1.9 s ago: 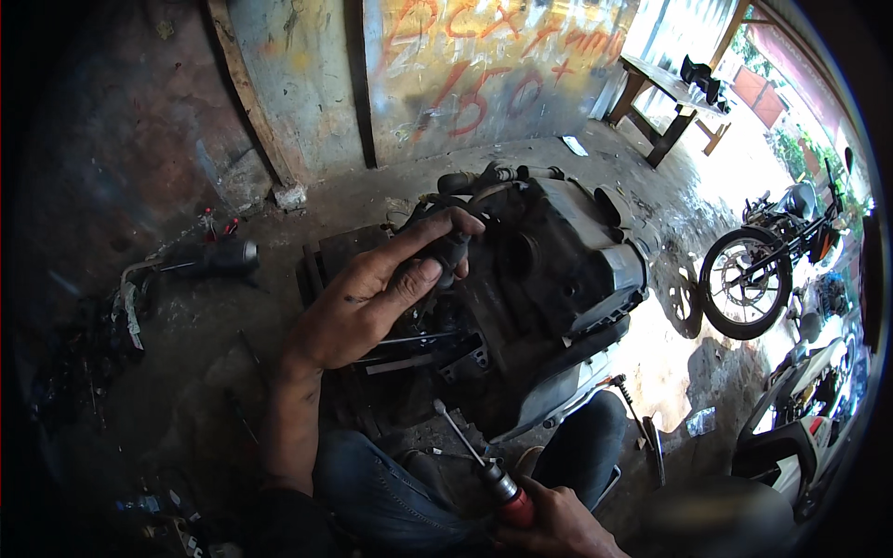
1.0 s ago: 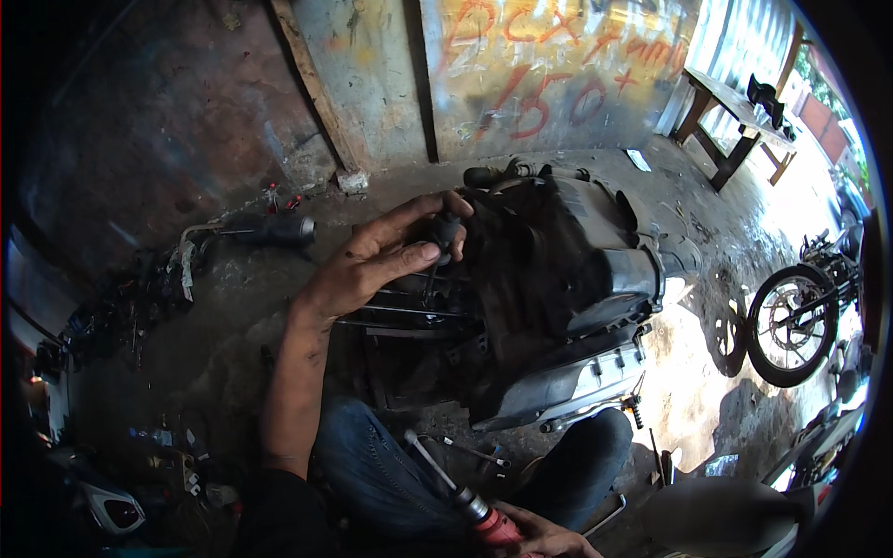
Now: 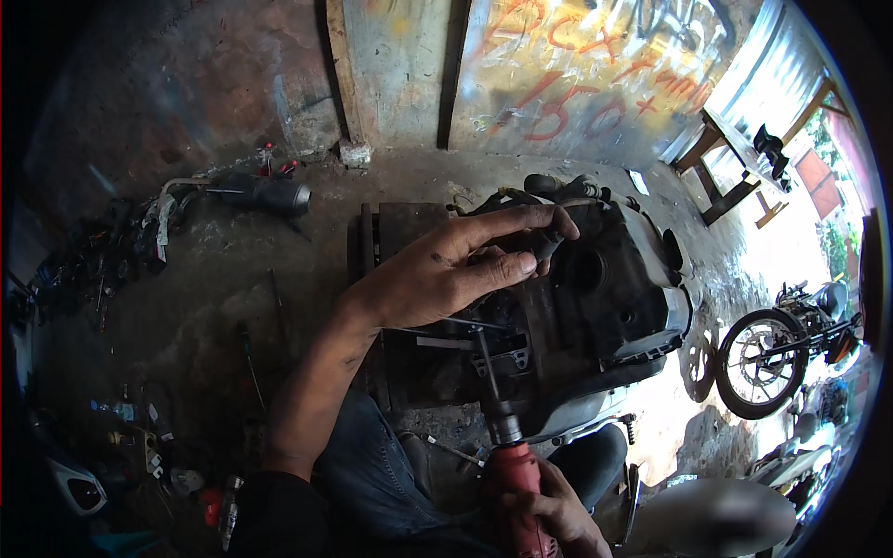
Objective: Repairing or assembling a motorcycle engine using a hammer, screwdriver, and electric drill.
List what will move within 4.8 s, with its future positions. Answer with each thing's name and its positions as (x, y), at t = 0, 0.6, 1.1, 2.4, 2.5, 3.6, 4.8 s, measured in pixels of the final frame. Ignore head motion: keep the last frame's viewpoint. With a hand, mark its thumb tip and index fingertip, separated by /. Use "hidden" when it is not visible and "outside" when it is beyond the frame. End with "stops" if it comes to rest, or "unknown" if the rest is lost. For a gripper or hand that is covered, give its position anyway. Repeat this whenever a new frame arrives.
left hand: (531, 266)/(568, 221) (532, 265)/(565, 225) (535, 270)/(566, 223) (535, 269)/(564, 223) (535, 271)/(564, 226) (529, 269)/(549, 226) (530, 272)/(552, 228)
right hand: (507, 497)/(503, 461) (500, 503)/(495, 463) (499, 502)/(497, 461) (487, 502)/(496, 458) stops

